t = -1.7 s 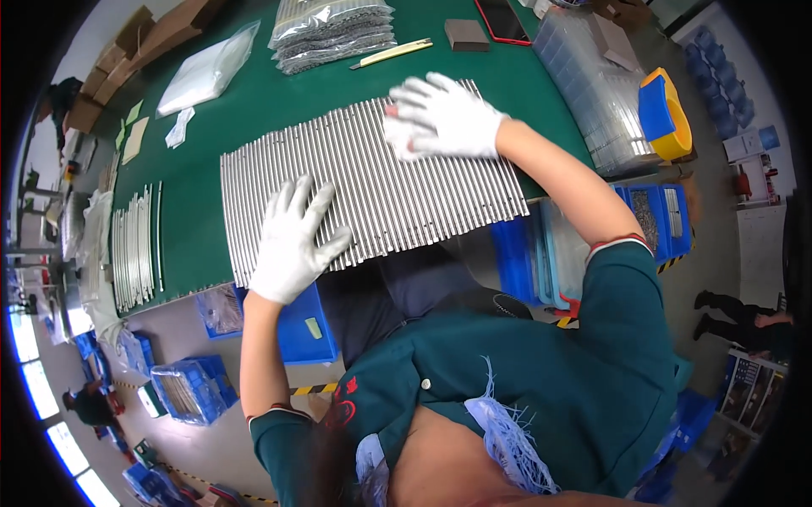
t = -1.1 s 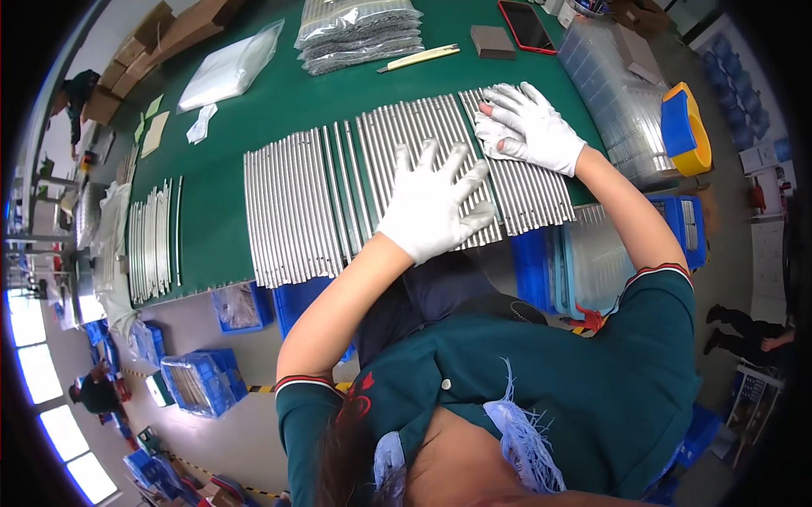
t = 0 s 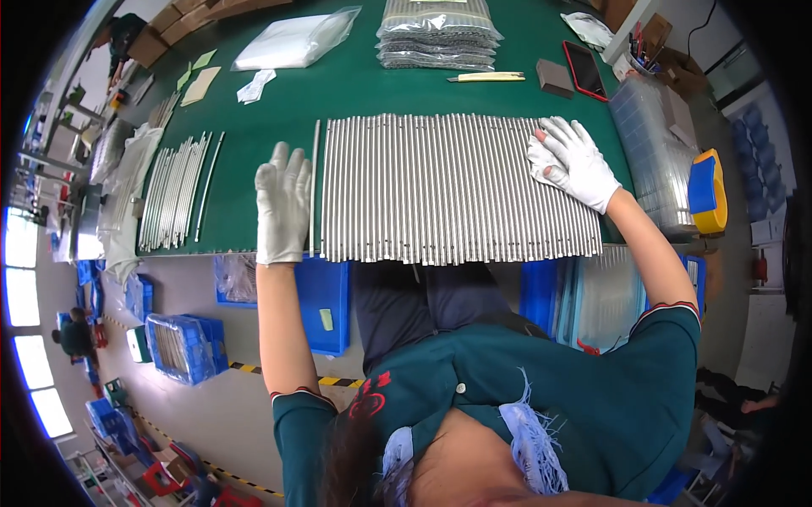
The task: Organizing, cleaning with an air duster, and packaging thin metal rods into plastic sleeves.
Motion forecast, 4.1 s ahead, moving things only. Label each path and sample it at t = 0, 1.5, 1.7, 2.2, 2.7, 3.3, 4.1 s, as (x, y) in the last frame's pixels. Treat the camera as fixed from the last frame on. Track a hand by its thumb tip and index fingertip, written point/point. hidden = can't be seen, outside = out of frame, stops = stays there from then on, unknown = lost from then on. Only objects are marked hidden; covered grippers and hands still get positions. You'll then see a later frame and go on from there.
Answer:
white wiping cloth: (543, 158) (339, 66) stops
left hand: (256, 167)/(285, 146) (287, 170)/(300, 145) (293, 160)/(310, 139) (332, 107)/(321, 98) (331, 109)/(315, 97) (332, 112)/(316, 99) (342, 103)/(328, 91)
right hand: (544, 169)/(540, 131) (439, 122)/(431, 91) (530, 139)/(523, 110) (338, 31)/(335, 33) (329, 35)/(342, 42) (317, 40)/(325, 43) (344, 0)/(351, 2)

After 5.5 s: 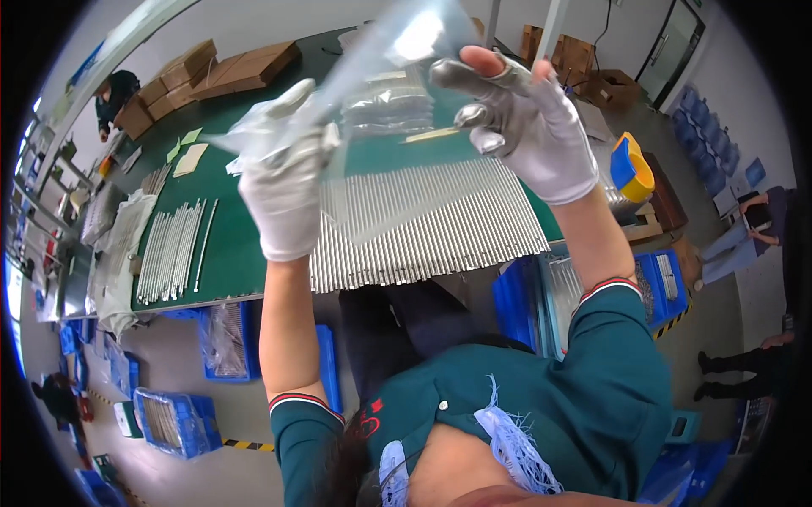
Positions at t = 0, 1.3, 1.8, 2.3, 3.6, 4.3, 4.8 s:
clear plastic sleeve: (381, 120) (437, 222) (430, 233) (403, 209) (236, 218) (183, 248) (225, 251)
left hand: (321, 125)/(294, 87) (409, 315)/(405, 282) (331, 298)/(326, 288) (276, 246)/(274, 247) (165, 262)/(151, 246) (188, 302)/(166, 300) (216, 274)/(200, 252)
right hand: (539, 64)/(464, 45) (402, 311)/(403, 293) (388, 332)/(397, 326) (384, 357)/(380, 336) (445, 281)/(440, 244) (528, 233)/(526, 210) (553, 207)/(548, 193)

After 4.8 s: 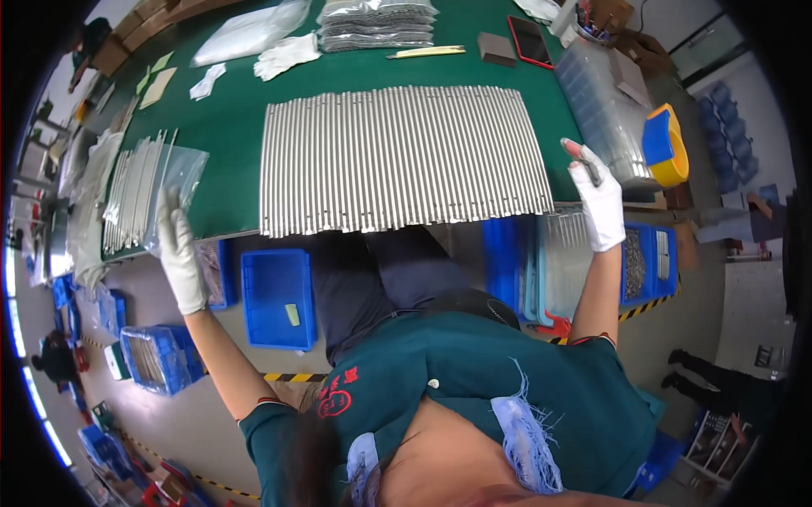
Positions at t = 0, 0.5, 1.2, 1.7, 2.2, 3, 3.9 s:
left hand: (172, 215)/(157, 191) (206, 157)/(230, 137) (199, 160)/(221, 145) (201, 159)/(222, 143) (204, 159)/(224, 143) (205, 159)/(227, 142) (209, 155)/(233, 139)
right hand: (571, 165)/(568, 146) (564, 209)/(570, 198) (544, 218)/(549, 188) (533, 217)/(536, 184) (521, 217)/(526, 186) (495, 222)/(499, 189) (477, 220)/(474, 186)

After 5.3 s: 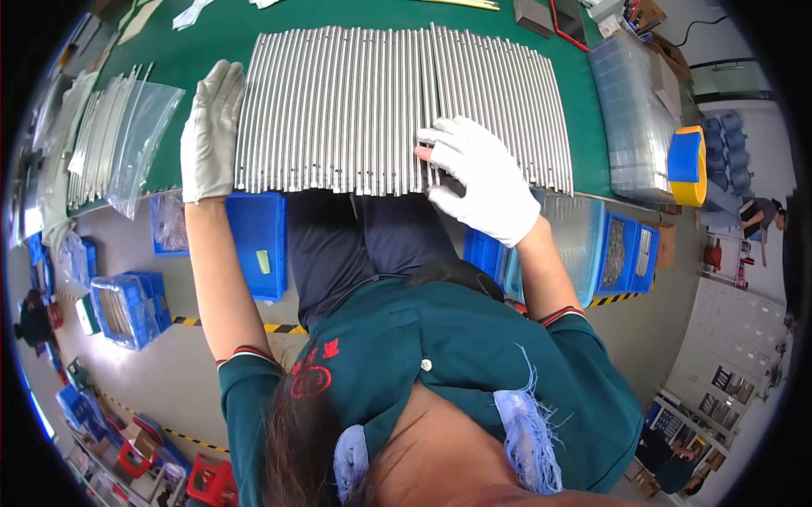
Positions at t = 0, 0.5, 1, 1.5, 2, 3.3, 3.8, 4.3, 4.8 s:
large bundle of metal rods: (345, 110) (345, 110) (345, 110) (345, 110) (345, 110) (332, 98) (328, 96) (325, 96) (333, 86)
left hand: (194, 85)/(225, 63) (197, 83)/(227, 62) (202, 86)/(228, 62) (202, 85)/(234, 59) (213, 87)/(237, 58) (219, 84)/(246, 52) (224, 82)/(250, 50) (228, 75)/(252, 45) (244, 99)/(245, 75)
right hand: (438, 191)/(422, 151) (422, 187)/(411, 147) (400, 197)/(381, 147) (386, 187)/(364, 148) (372, 188)/(349, 147) (326, 187)/(301, 141) (307, 182)/(283, 140) (298, 174)/(270, 140) (286, 169)/(267, 119)

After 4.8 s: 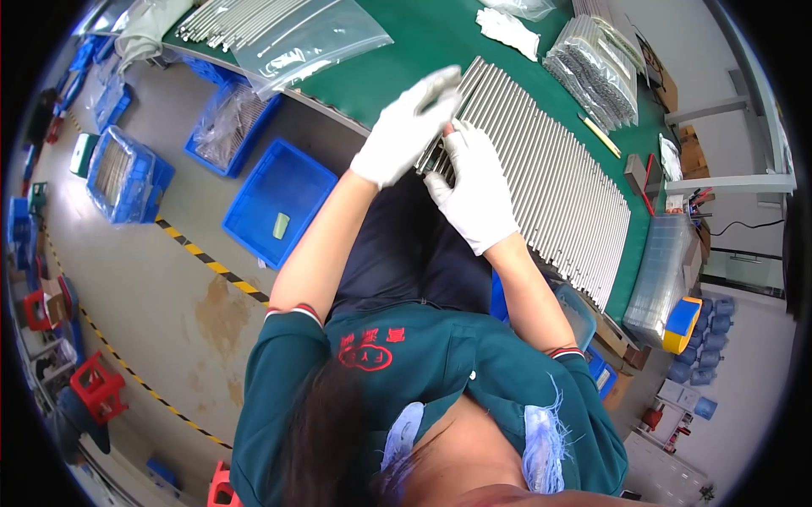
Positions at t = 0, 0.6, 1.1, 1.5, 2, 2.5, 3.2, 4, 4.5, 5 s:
large bundle of metal rods: (501, 139) (509, 154) (509, 154) (494, 164) (488, 171) (491, 189) (529, 230) (543, 124) (569, 136) (578, 127)
three metal rods: (454, 101) (439, 75) (376, 21) (370, 33) stops
left hand: (453, 99)/(452, 78) (409, 121)/(423, 100) (340, 49)/(362, 37) (510, 105)/(508, 88) (518, 115)/(514, 100) (411, 148)/(447, 128) (524, 284)/(566, 272) (591, 161)/(590, 123) (589, 179)/(601, 130) (568, 171)/(557, 124)
right hand: (433, 174)/(449, 126) (421, 185)/(440, 136) (529, 253)/(550, 211) (518, 123)/(531, 106) (524, 122)/(528, 115) (532, 269)/(557, 208) (498, 297)/(557, 195) (488, 167)/(488, 150) (585, 108)/(605, 69) (580, 103)/(605, 76)

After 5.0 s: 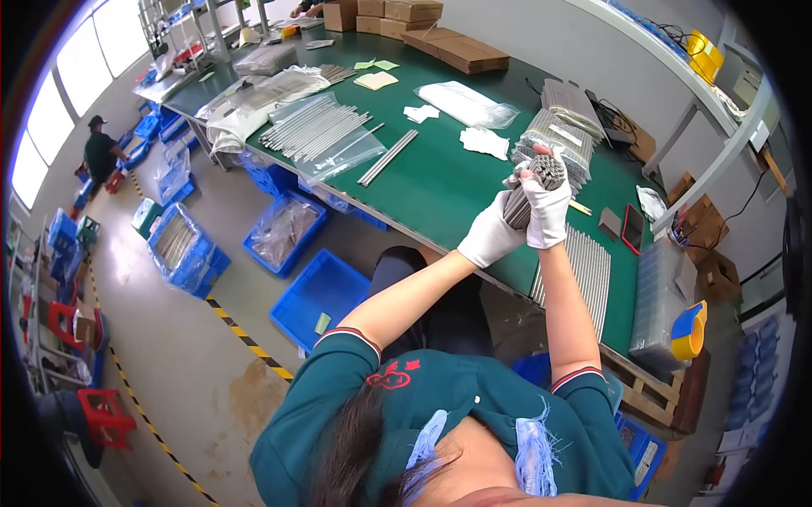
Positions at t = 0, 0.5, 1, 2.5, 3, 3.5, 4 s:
large bundle of metal rods: (530, 193) (532, 221) (456, 310) (458, 314) (453, 316) stops
red air duster gun: (540, 455) (540, 455) (540, 455) (540, 455) (561, 463) (537, 357) (534, 353)
left hand: (535, 230)/(518, 198) (529, 246)/(518, 218) (448, 319)/(450, 305) (464, 320)/(472, 306) (460, 325)/(467, 305) (455, 330)/(465, 311) (452, 331)/(462, 316)
right hand: (517, 171)/(532, 147) (524, 198)/(547, 173) (462, 319)/(475, 295) (505, 465)/(504, 473) (550, 470)/(560, 466) (527, 372)/(533, 363) (527, 363)/(523, 356)

